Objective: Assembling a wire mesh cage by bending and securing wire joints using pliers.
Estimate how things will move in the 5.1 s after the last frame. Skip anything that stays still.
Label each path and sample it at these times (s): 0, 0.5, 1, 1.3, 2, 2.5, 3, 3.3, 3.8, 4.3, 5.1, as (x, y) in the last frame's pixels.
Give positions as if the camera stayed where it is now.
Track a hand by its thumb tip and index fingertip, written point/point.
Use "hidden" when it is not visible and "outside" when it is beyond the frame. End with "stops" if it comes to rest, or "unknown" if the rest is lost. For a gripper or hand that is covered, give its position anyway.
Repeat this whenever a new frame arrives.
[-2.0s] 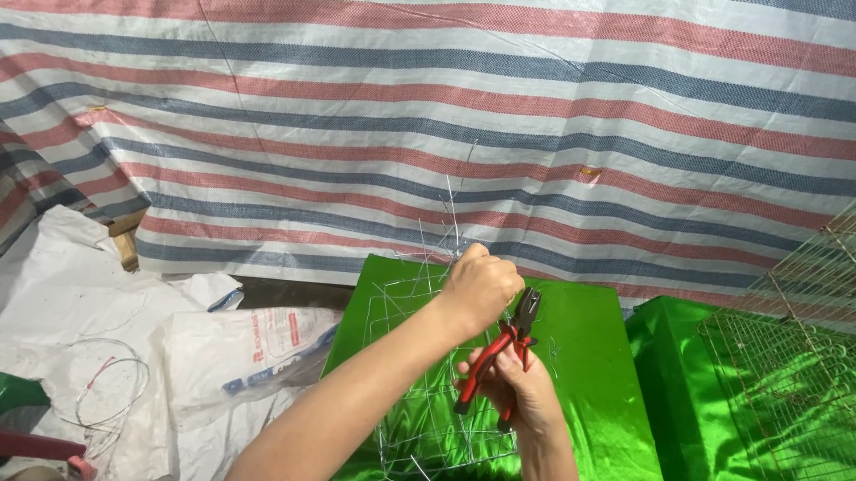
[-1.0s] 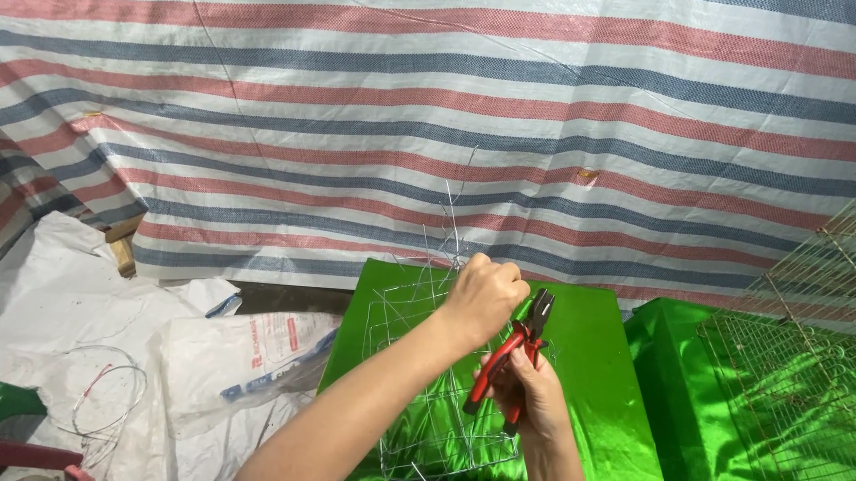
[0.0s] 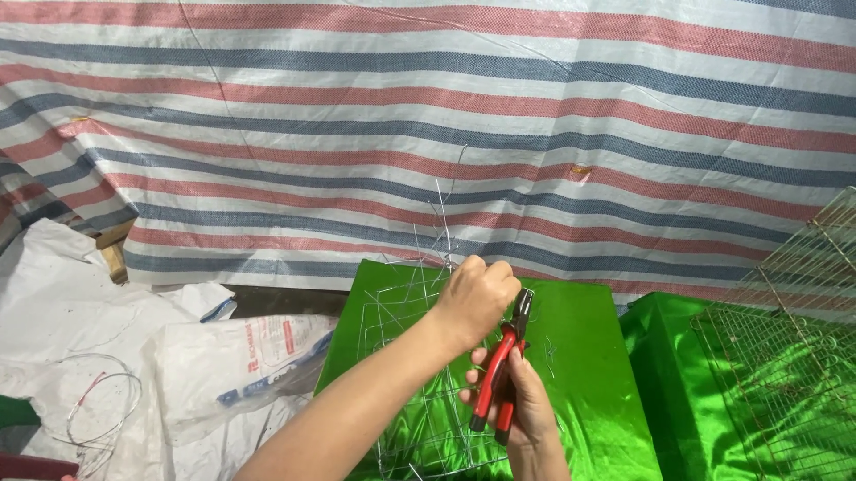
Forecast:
red-handled pliers: (510, 347) (513, 356) (523, 361) (525, 364) (516, 353) stops
right hand: (507, 349)/(487, 347) (517, 357)/(490, 361) (512, 369)/(504, 364) (507, 379)/(501, 369) (500, 372)/(510, 373) (495, 366)/(506, 372) (496, 368)/(507, 373) (501, 368)/(508, 369) (506, 367)/(513, 367) (504, 363)/(504, 358) (504, 360)/(497, 360)

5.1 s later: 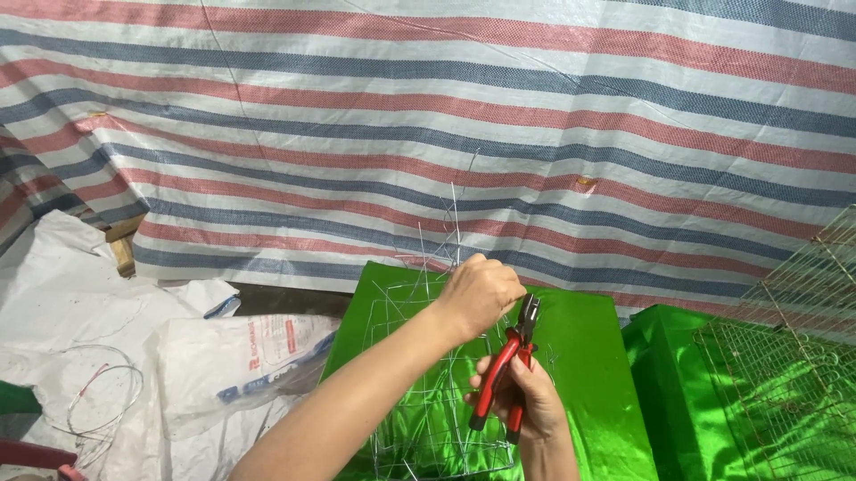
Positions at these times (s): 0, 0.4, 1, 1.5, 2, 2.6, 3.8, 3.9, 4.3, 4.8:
left hand: (512, 285)/(509, 308) (506, 281)/(505, 309) (511, 285)/(508, 309) (511, 285)/(510, 308) (521, 289)/(518, 302) (521, 288)/(519, 300) stops
right hand: (508, 362)/(500, 362) (508, 362)/(501, 361) (500, 364)/(501, 360) (498, 363)/(501, 357) (497, 361)/(493, 360) (498, 362)/(483, 356) (515, 359)/(506, 360) (518, 361)/(506, 359) (509, 366)/(508, 364) (505, 366)/(500, 364)

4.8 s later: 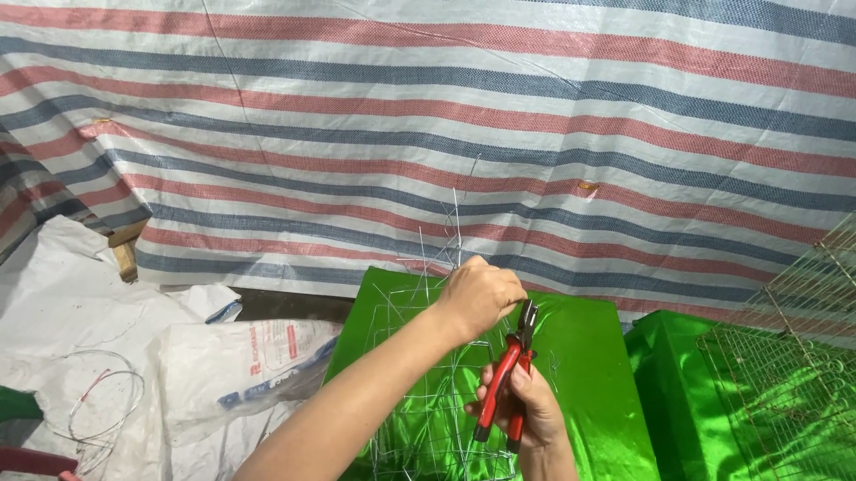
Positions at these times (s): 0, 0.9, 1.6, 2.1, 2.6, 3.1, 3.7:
left hand: (524, 298)/(526, 305) (521, 298)/(517, 312) (525, 299)/(519, 309) (518, 294)/(522, 304) (519, 295)/(520, 305) (519, 295)/(516, 307) (509, 290)/(511, 314)
right hand: (507, 374)/(501, 371) (503, 372)/(498, 368) (497, 368)/(491, 364) (501, 367)/(489, 354) (498, 369)/(491, 361) (492, 368)/(485, 364) (503, 376)/(496, 375)

